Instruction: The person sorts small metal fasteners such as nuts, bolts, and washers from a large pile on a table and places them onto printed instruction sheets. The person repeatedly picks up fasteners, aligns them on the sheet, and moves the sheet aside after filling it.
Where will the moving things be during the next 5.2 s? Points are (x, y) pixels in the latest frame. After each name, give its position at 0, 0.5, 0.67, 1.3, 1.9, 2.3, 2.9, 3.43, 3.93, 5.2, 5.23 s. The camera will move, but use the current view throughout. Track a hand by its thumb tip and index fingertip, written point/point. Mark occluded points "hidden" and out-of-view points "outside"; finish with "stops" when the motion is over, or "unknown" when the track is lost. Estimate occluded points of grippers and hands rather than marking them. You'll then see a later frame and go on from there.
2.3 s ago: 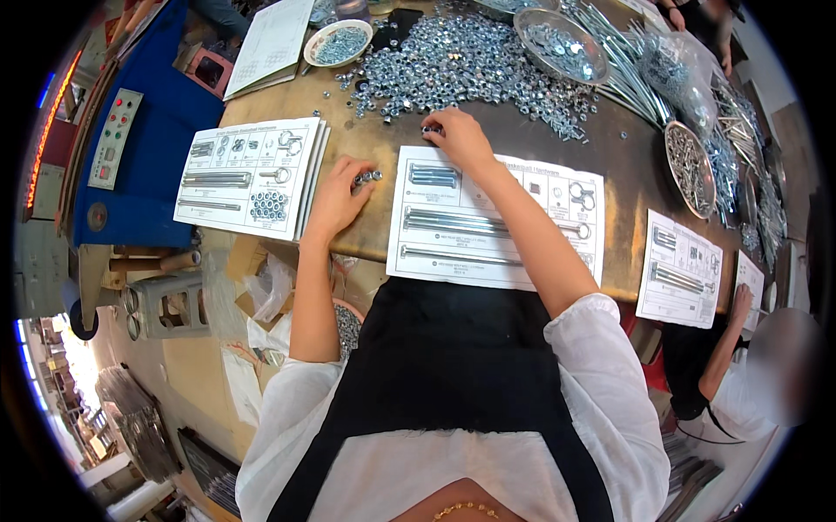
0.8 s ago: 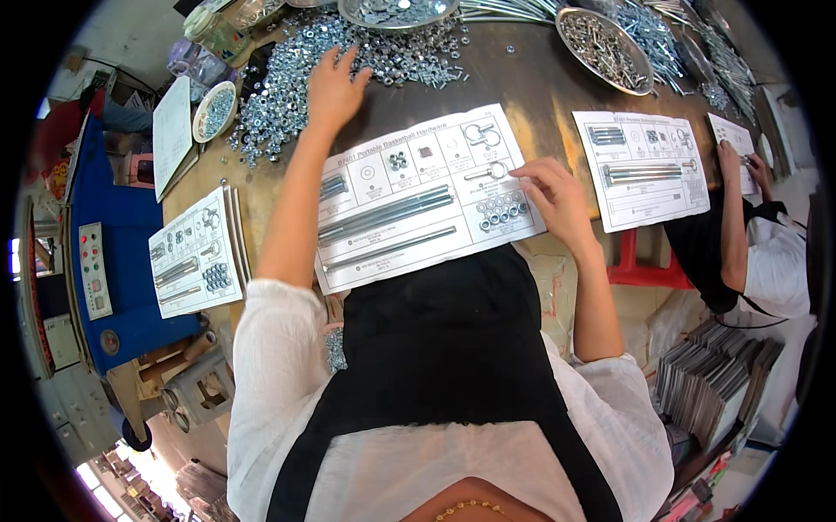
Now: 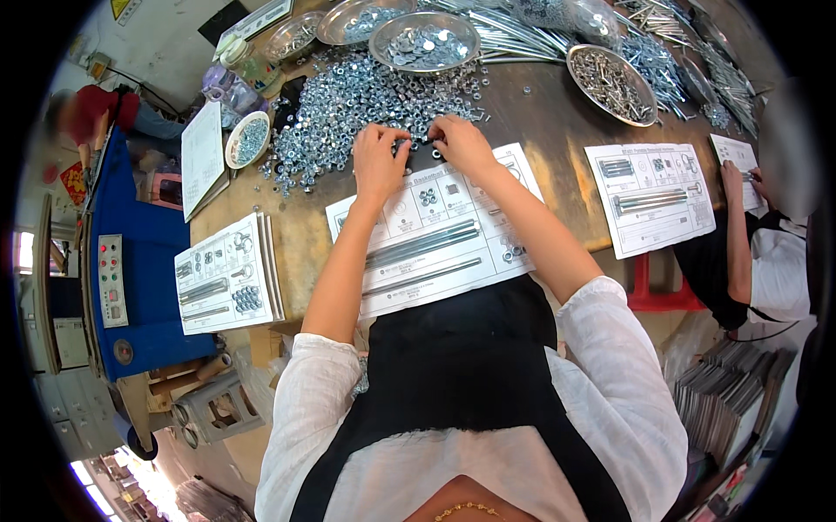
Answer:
bunch of steel nuts: (406, 142) (425, 148) (426, 155) (425, 152) (514, 231) (513, 245) hidden hidden hidden (514, 242) (514, 242)
bunch of steel nuts: (432, 138) (438, 150) (440, 149) (447, 144) (526, 230) (530, 238) hidden hidden hidden (531, 235) (531, 235)
bunch of steel nuts: hidden hidden hidden hidden hidden hidden hidden (394, 158) (404, 169) (508, 225) (509, 226)
bunch of steel nuts: hidden hidden hidden hidden hidden hidden (406, 144) (404, 138) (425, 142) (526, 221) (527, 222)
left hand: (408, 145)/(406, 134) (429, 147)/(424, 140) (425, 154)/(417, 151) (422, 159)/(423, 149) (511, 236)/(513, 226) (517, 256)/(517, 237) (394, 166)/(389, 160) (397, 165)/(394, 157) (410, 174)/(409, 164) (502, 237)/(507, 218) (502, 236)/(507, 217)
right hand: (437, 144)/(435, 137) (436, 161)/(440, 151) (437, 153)/(442, 149) (447, 149)/(447, 139) (533, 233)/(527, 223) (539, 231)/(533, 226) (408, 150)/(407, 143) (404, 143)/(408, 134) (427, 144)/(424, 133) (532, 226)/(527, 212) (531, 225)/(527, 212)

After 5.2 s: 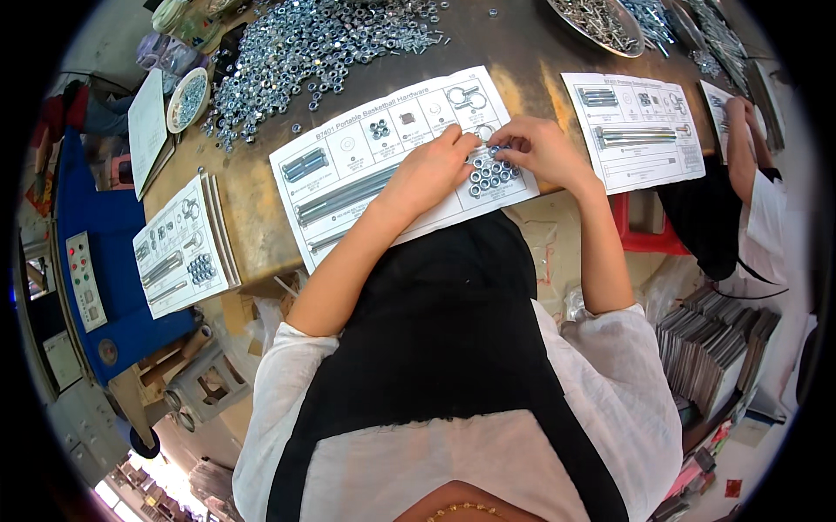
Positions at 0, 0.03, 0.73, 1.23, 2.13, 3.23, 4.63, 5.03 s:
bunch of steel nuts: (495, 151) (496, 152) (491, 151) (491, 153) (494, 157) (484, 165) hidden hidden
left hand: (468, 170)/(472, 149) (468, 169)/(473, 148) (458, 164)/(463, 153) (442, 167)/(457, 144) (466, 176)/(479, 158) (388, 111)/(388, 106) (408, 128)/(403, 124) (350, 128)/(346, 125)
right hand: (502, 157)/(496, 142) (501, 156)/(495, 141) (498, 156)/(493, 142) (499, 154)/(493, 143) (503, 151)/(496, 147) (438, 99)/(441, 85) (426, 111)/(436, 101) (413, 125)/(417, 115)

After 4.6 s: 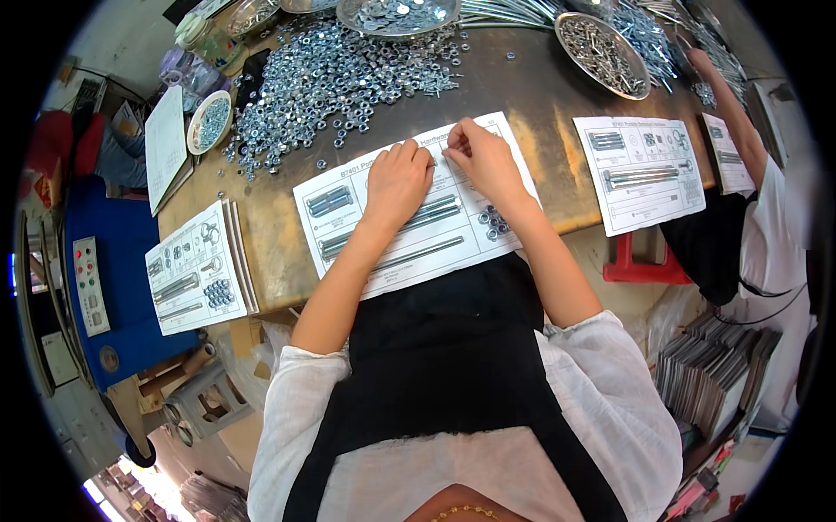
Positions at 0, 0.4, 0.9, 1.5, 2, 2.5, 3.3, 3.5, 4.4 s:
stack of flat steel washers: hidden hidden (407, 12) (410, 21) (407, 16) (400, 193) (381, 220) (373, 213) (379, 268)
left hand: (429, 170)/(424, 166) (374, 168)/(370, 164) (281, 242)/(280, 240) (288, 240)/(288, 238) (282, 239)/(285, 238) (413, 208)/(400, 191) (379, 232)/(376, 208) (370, 225)/(371, 205) (372, 273)/(360, 251)
right hand: (447, 154)/(456, 145) (434, 167)/(437, 157) (407, 24)/(407, 20) (411, 38)/(406, 28) outside (405, 165)/(377, 158) (387, 196)/(365, 191) (382, 202)/(358, 197) (382, 275)/(372, 253)

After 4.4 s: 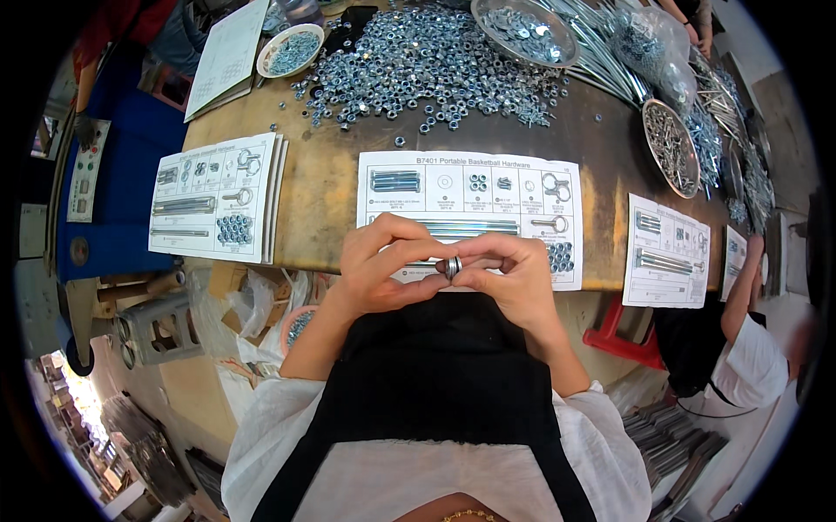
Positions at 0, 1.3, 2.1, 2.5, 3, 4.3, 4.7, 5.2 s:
stack of flat steel washers: (451, 268) (416, 197) (390, 207) (406, 210) (448, 163) (442, 189) (442, 189) hidden
flat steel washer: hidden hidden (533, 36) (548, 37) (454, 162) (561, 195) hidden hidden
left hand: (436, 269)/(445, 246) (420, 208)/(417, 181) (393, 219)/(385, 197) (406, 222)/(404, 199) (452, 180)/(444, 143) (436, 213)/(436, 208) (348, 228)/(344, 226) (369, 277)/(361, 246)
right hand: (451, 275)/(447, 251) (508, 79)/(500, 71) (531, 40)/(533, 31) (548, 45)/(548, 27) (459, 149)/(435, 122) (570, 197)/(564, 185) (588, 209)/(592, 193) (589, 214)/(584, 208)

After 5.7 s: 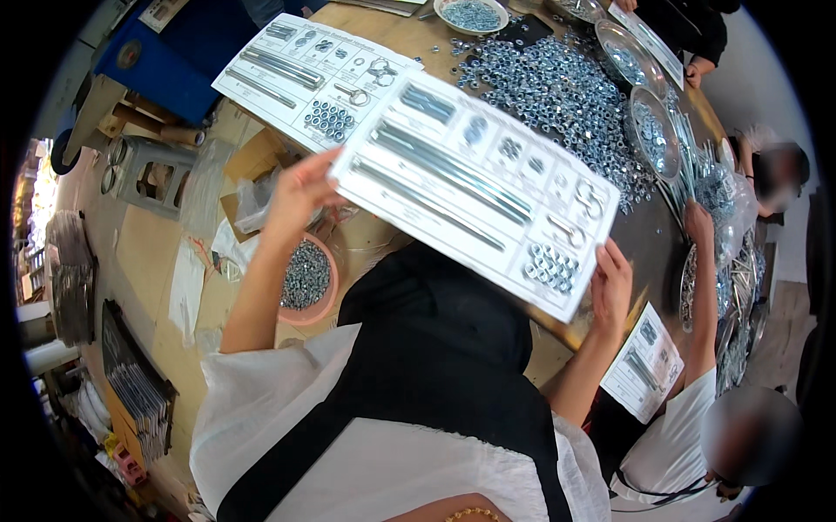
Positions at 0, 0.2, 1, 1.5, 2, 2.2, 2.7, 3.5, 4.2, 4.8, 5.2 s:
printed hardware instruction sheet: (477, 183) (407, 126) (317, 86) (333, 74) stops
printed hardware instruction sheet: (644, 363) (644, 363) (644, 363) (644, 363) (617, 356) (613, 349) (596, 335) (508, 233) (518, 234) stops
bunch of steel nuts: hidden hidden hidden hidden hidden hidden hidden hidden (552, 158) (568, 178) (552, 306)
left hand: (335, 178)/(342, 147) (265, 113)/(276, 90) (215, 82)/(227, 64) (179, 83)/(180, 68) (254, 23)/(266, 15) (251, 47)/(261, 45) (377, 147)/(386, 149) (410, 165)/(415, 160) (510, 143)/(513, 132) (549, 159)/(552, 150) (546, 305)/(557, 298)
right hand: (598, 247)/(593, 233) (532, 175)/(527, 163) (392, 108)/(390, 102) (657, 289)/(658, 277) (659, 394)/(657, 393) (658, 390)/(658, 385) (636, 390)/(650, 369) (583, 308)/(598, 283) (549, 166)/(565, 159) (573, 189)/(577, 178) (565, 317)/(571, 306)

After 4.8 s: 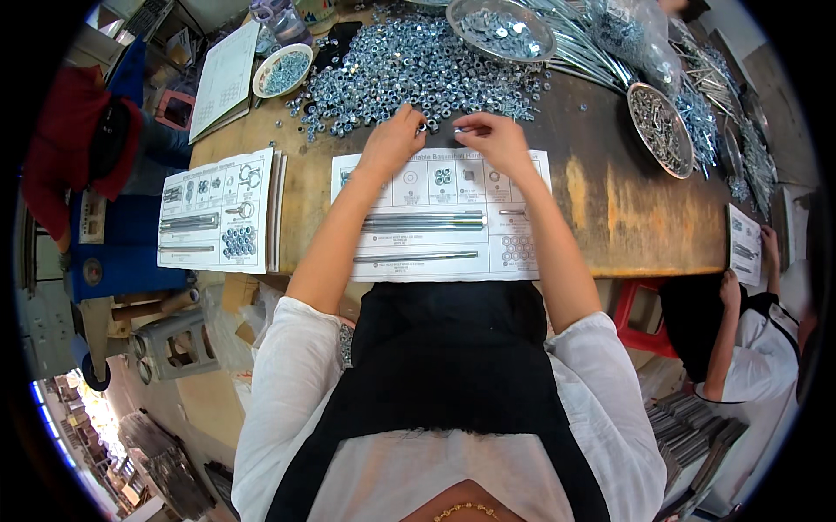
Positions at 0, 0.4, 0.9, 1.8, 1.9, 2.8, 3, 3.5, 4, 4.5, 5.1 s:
bunch of steel nuts: (461, 130) (528, 251) (517, 256) (517, 256) (517, 256) (517, 256) (517, 256) (517, 256) hidden hidden hidden
bunch of steel nuts: hidden hidden hidden (448, 129) (449, 128) (529, 233) (523, 239) (522, 246) (515, 246) stops
left hand: (426, 133)/(423, 122) (511, 259)/(517, 247) (497, 216)/(497, 202) (425, 138)/(417, 132) (423, 137)/(415, 133) (510, 237)/(512, 229) (510, 242)/(514, 237) (507, 269)/(514, 245) (434, 111)/(429, 106) (454, 123)/(443, 112) (441, 123)/(426, 119)
right hand: (463, 140)/(461, 128) (538, 257)/(535, 244) (538, 237)/(535, 217) (447, 131)/(447, 123) (451, 133)/(450, 125) (536, 240)/(535, 226) (535, 245)/(535, 232) (526, 267)/(531, 239) (461, 114)/(468, 106) (480, 112)/(477, 109) (473, 123)/(476, 120)

